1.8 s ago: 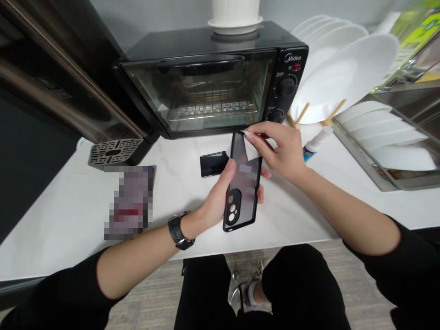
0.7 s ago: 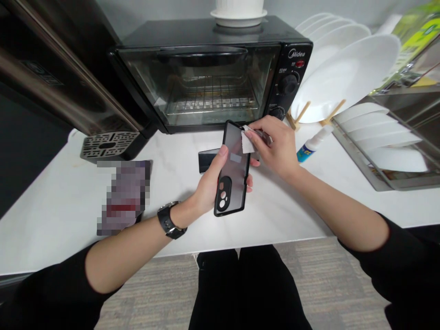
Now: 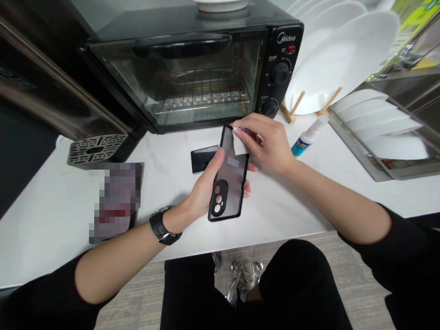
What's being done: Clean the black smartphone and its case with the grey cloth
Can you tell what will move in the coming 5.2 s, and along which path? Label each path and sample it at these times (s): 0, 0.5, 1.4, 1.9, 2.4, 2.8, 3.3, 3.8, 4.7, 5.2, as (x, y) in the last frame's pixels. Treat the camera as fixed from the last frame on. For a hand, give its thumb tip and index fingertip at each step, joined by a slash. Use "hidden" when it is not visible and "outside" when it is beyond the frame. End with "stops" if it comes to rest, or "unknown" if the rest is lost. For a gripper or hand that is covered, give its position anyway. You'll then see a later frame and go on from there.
black-rimmed translucent phone case: (230, 174) (228, 174) (229, 176) (229, 175) (230, 182) (227, 172) (225, 171) (225, 171) (229, 184) (231, 186)
grey cleaning cloth: (239, 141) (237, 142) (239, 145) (221, 133) (230, 141) (233, 140) (233, 138) (232, 136) (229, 146) (224, 146)
left hand: (227, 142)/(254, 170) (223, 142)/(250, 166) (223, 144)/(249, 164) (225, 142)/(251, 168) (227, 145)/(254, 170) (219, 144)/(249, 163) (214, 140)/(247, 162) (216, 143)/(248, 162) (231, 145)/(256, 176) (231, 145)/(258, 180)
right hand: (238, 131)/(229, 133) (234, 132)/(235, 136) (232, 134)/(235, 138) (236, 134)/(221, 127) (237, 136)/(224, 133) (236, 132)/(230, 133) (235, 131)/(231, 133) (238, 130)/(228, 127) (240, 136)/(219, 129) (238, 135)/(222, 129)

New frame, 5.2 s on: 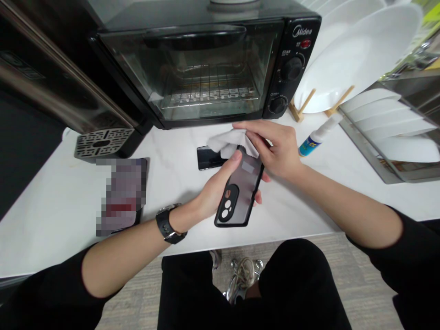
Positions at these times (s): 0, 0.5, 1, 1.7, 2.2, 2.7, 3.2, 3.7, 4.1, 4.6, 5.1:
black-rimmed translucent phone case: (240, 183) (240, 179) (237, 176) (235, 174) (238, 178) (240, 179) (240, 177) (240, 176) (240, 176) (242, 180) (241, 180)
grey cleaning cloth: (232, 142) (236, 136) (235, 134) (240, 136) (240, 139) (239, 137) (241, 139) (241, 137) (240, 137) (238, 140) (240, 141)
left hand: (241, 142)/(267, 178) (237, 141)/(266, 173) (239, 140)/(264, 171) (234, 139)/(262, 170) (238, 141)/(264, 173) (240, 144)/(264, 173) (239, 142)/(264, 173) (238, 143)/(264, 173) (236, 145)/(262, 171) (240, 147)/(264, 175) (239, 147)/(263, 175)

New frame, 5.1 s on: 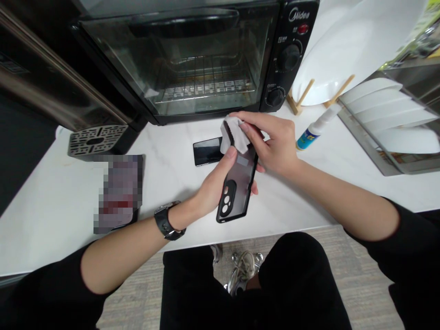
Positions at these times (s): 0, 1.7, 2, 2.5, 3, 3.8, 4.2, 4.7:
black-rimmed translucent phone case: (237, 174) (232, 147) (232, 145) (234, 144) (236, 140) (231, 140) (228, 141) (225, 140)
grey cleaning cloth: (235, 135) (220, 148) (224, 129) (232, 123) (240, 115) (236, 122) (231, 127) (222, 134)
left hand: (233, 141)/(260, 169) (245, 169)/(237, 153) (245, 166)/(235, 140) (243, 168)/(234, 143) (241, 163)/(234, 137) (241, 163)/(231, 147) (239, 160)/(229, 147) (237, 159)/(231, 148)
right hand: (244, 125)/(227, 119) (233, 150)/(213, 141) (233, 149)/(215, 126) (235, 147)/(220, 121) (241, 129)/(230, 111) (224, 157)/(220, 111) (225, 156)/(216, 113) (223, 169)/(211, 122)

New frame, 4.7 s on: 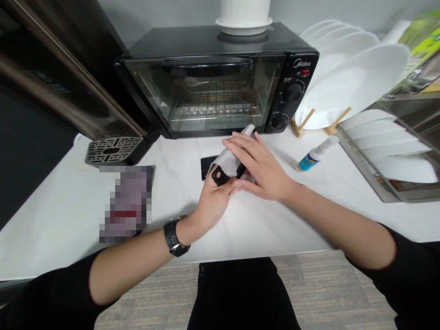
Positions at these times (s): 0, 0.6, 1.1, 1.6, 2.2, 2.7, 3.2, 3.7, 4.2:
black-rimmed translucent phone case: (233, 160) (239, 162) stops
grey cleaning cloth: (231, 156) (237, 148) (241, 148) (240, 149) (249, 140) (234, 154) (234, 156) (230, 158) (229, 162)
left hand: (243, 179)/(238, 168) (242, 179)/(236, 160) (246, 180)/(238, 158) (244, 180)/(239, 159) (246, 180)/(239, 154) (247, 180)/(241, 161) (247, 180)/(241, 160) (246, 179)/(241, 158) (248, 179)/(235, 150)
right hand: (230, 188)/(222, 144) (237, 168)/(232, 134) (239, 164)/(234, 134) (237, 168)/(231, 139) (246, 153)/(244, 126) (236, 174)/(228, 143) (234, 179)/(227, 150) (231, 190)/(219, 154) (231, 204)/(213, 170)

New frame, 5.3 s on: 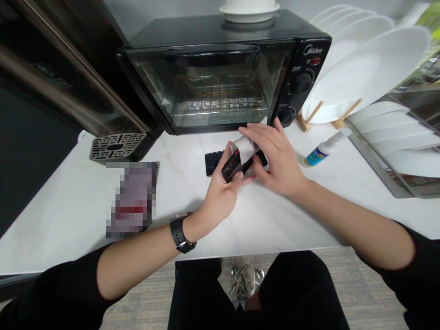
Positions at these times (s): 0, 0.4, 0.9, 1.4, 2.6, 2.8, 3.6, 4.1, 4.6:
black-rimmed translucent phone case: (244, 157) (248, 154) (246, 154) (250, 152) (243, 154) (247, 156) (252, 185) (248, 187) (250, 190)
grey cleaning cloth: (248, 146) (237, 163) (236, 159) (234, 157) (269, 129) (261, 131) (257, 154) (251, 156) (250, 157)
left hand: (250, 170)/(234, 140) (251, 172)/(243, 149) (248, 173)/(237, 146) (249, 173)/(247, 156) (250, 172)/(256, 163) (253, 175)/(259, 161) (263, 173)/(271, 189) (246, 157)/(272, 189) (247, 159)/(274, 193)
right hand: (259, 160)/(237, 135) (254, 171)/(225, 157) (252, 172)/(226, 152) (251, 186)/(219, 167) (280, 151)/(268, 128) (276, 155)/(276, 122) (259, 144)/(249, 125) (251, 143)/(242, 145) (250, 147)/(242, 148)

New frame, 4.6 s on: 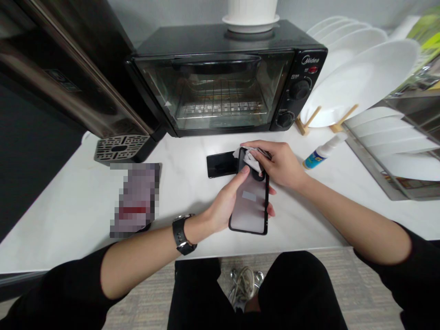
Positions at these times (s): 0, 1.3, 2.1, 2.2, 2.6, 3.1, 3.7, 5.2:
left hand: (248, 161)/(274, 194) (253, 165)/(273, 191) (252, 163)/(271, 190) (254, 164)/(273, 191) (257, 164)/(276, 197) (256, 164)/(277, 197) (252, 164)/(268, 187) (256, 166)/(272, 190)
right hand: (250, 150)/(243, 151) (250, 149)/(248, 156) (253, 148)/(247, 152) (251, 148)/(258, 158) (249, 148)/(263, 161) (249, 149)/(261, 161) (255, 148)/(243, 146) (251, 146)/(248, 153)

